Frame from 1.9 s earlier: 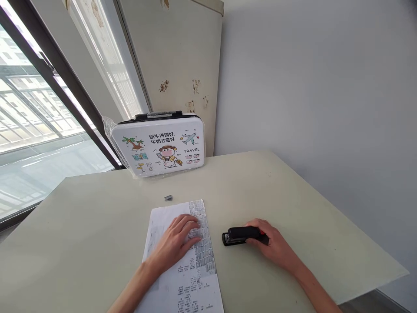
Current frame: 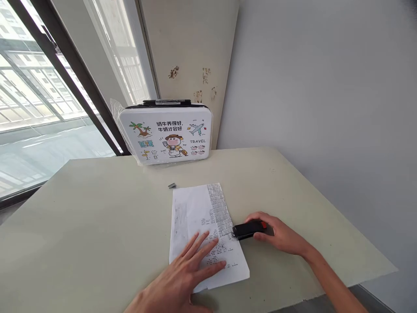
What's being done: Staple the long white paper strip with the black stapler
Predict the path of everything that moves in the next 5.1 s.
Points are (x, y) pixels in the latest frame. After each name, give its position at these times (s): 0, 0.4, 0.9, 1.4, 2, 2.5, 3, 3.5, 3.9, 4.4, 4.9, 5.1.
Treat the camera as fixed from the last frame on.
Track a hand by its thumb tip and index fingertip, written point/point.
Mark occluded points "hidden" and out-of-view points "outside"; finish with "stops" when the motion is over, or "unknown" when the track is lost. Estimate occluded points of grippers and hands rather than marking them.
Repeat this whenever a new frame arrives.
long white printed paper: (205, 230) (207, 228) hidden hidden (207, 229) (207, 229) (207, 231) (228, 229) (265, 199) (270, 201) stops
black stapler with red button: (251, 230) (240, 232) (238, 233) (237, 233) (237, 233) (248, 229) (248, 232) (288, 221) (285, 212) (224, 197) (209, 197) (210, 198)
left hand: outside/(227, 263) (228, 287)/(238, 246) unknown
right hand: (252, 233)/(246, 224) (231, 210)/(224, 206) (229, 210)/(223, 207) (228, 210)/(223, 206) (229, 211)/(225, 207) (229, 215)/(223, 205) (240, 230)/(232, 221) (286, 223)/(291, 217) (284, 214)/(289, 210) (224, 200)/(223, 193) (218, 191)/(212, 190) (225, 186)/(217, 186)

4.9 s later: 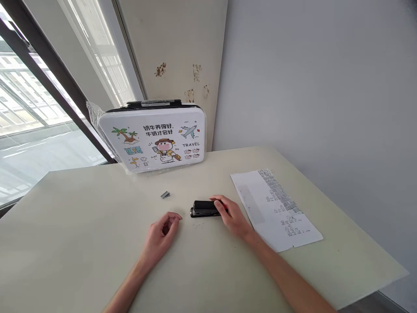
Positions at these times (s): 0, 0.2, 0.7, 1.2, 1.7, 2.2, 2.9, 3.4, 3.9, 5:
black stapler with red button: (207, 209) (208, 209) (208, 209) (208, 209) (196, 224) (197, 224) (200, 218) (178, 185) stops
small silver staple strip: hidden hidden hidden hidden hidden (166, 225) (164, 228) (163, 230) (174, 232) (297, 197)
left hand: (180, 219)/(181, 224) (180, 218)/(181, 223) (162, 210)/(165, 212) (159, 209)/(162, 208) (165, 212)/(180, 208) (167, 216)/(174, 210) (191, 236)/(186, 211) (159, 214)/(171, 209) (163, 213)/(183, 208) (176, 217)/(179, 216)
right hand: (217, 201)/(209, 200) (224, 195)/(215, 194) (225, 196)/(216, 196) (215, 203)/(212, 199) (202, 229)/(190, 230) (204, 231)/(188, 234) (200, 223)/(197, 214) (179, 187)/(178, 178) (171, 239)/(169, 229) (248, 230)/(241, 222)

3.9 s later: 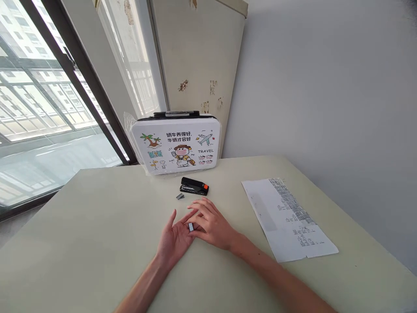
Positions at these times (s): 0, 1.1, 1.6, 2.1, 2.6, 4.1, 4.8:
long white printed paper: (285, 216) (285, 216) (285, 216) (285, 216) (285, 216) (209, 268) (181, 273)
black stapler with red button: (194, 187) (194, 187) (194, 187) (194, 187) (194, 187) (194, 187) (204, 186)
small silver staple strip: (191, 227) (310, 205) stops
left hand: (181, 210)/(198, 207) (192, 214)/(195, 214) (193, 215)/(197, 215) (192, 214)/(197, 215) (193, 214)/(197, 215) (214, 254)/(216, 229) (188, 250)/(189, 221)
right hand: (188, 234)/(186, 225) (260, 232)/(253, 225) (231, 264)/(221, 254) (231, 264)/(221, 255) (233, 265)/(222, 256) (236, 256)/(234, 227) (210, 186)/(210, 182)

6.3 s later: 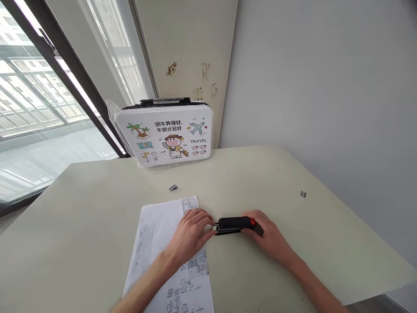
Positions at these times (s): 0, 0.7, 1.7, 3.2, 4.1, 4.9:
black stapler with red button: (238, 225) (240, 224) (241, 224) (240, 224) (242, 224) (237, 235)
small silver staple strip: (173, 189) (174, 188) (211, 227) (213, 226) hidden hidden
left hand: (217, 231)/(216, 227) (175, 187)/(173, 188) (206, 227)/(212, 225) (211, 230)/(211, 226) (225, 226)/(219, 224) outside/(189, 271)
right hand: (244, 227)/(241, 220) (246, 226)/(243, 219) (247, 226)/(243, 219) (246, 226)/(243, 219) (246, 224)/(242, 218) (244, 235)/(240, 227)

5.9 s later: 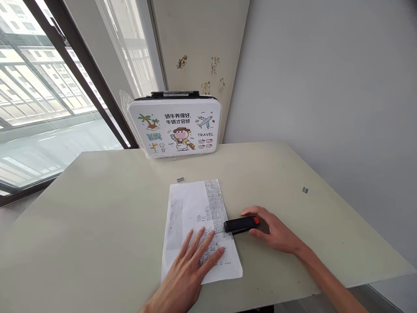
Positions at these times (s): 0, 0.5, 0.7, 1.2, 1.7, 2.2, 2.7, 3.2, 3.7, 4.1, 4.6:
long white printed paper: (198, 229) (200, 226) (199, 225) (199, 226) (199, 227) (199, 226) (198, 227) (212, 232) (270, 201) (276, 201) (276, 201)
black stapler with red button: (245, 225) (231, 227) (229, 228) (228, 230) (227, 231) (248, 224) (236, 227) (277, 220) (285, 215) (252, 199) (209, 195)
left hand: (193, 269)/(226, 250) (225, 278)/(231, 241) (225, 271)/(231, 239) (226, 268)/(231, 238) (226, 268)/(230, 238) (226, 267)/(231, 237) (201, 264)/(209, 237) (197, 272)/(206, 243) (269, 225)/(269, 216) (228, 209)/(234, 208) (183, 189)/(186, 193)
right hand: (248, 228)/(243, 216) (220, 209)/(213, 198) (217, 210)/(212, 199) (215, 212)/(213, 202) (215, 214)/(213, 204) (214, 217)/(210, 204) (229, 229)/(222, 217) (277, 223)/(278, 215) (286, 216)/(286, 210) (252, 200)/(251, 193) (209, 194)/(205, 188)

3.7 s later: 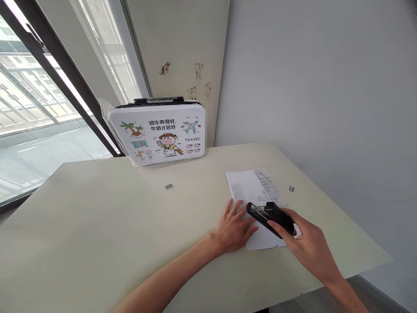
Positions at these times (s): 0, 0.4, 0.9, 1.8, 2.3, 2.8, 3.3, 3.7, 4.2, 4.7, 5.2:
black stapler with red button: (271, 219) (239, 204) (197, 203) (199, 204) (187, 215) (196, 201) (194, 196) (177, 179) stops
small silver staple strip: hidden hidden hidden hidden (169, 211) (166, 211) (163, 211) (161, 211) (172, 218) (279, 188) (287, 198)
left hand: (257, 229)/(258, 220) (216, 216)/(223, 214) (170, 199)/(174, 202) (155, 193)/(162, 192) (165, 201)/(174, 196) unknown
right hand: (271, 220)/(272, 214) (239, 205)/(238, 197) (196, 202)/(193, 196) (201, 208)/(200, 201) (192, 222)/(181, 223) (204, 207)/(194, 201) (196, 199)/(194, 190) (179, 181)/(180, 172) (174, 221)/(171, 213) (276, 193)/(278, 188) (291, 197)/(294, 192)

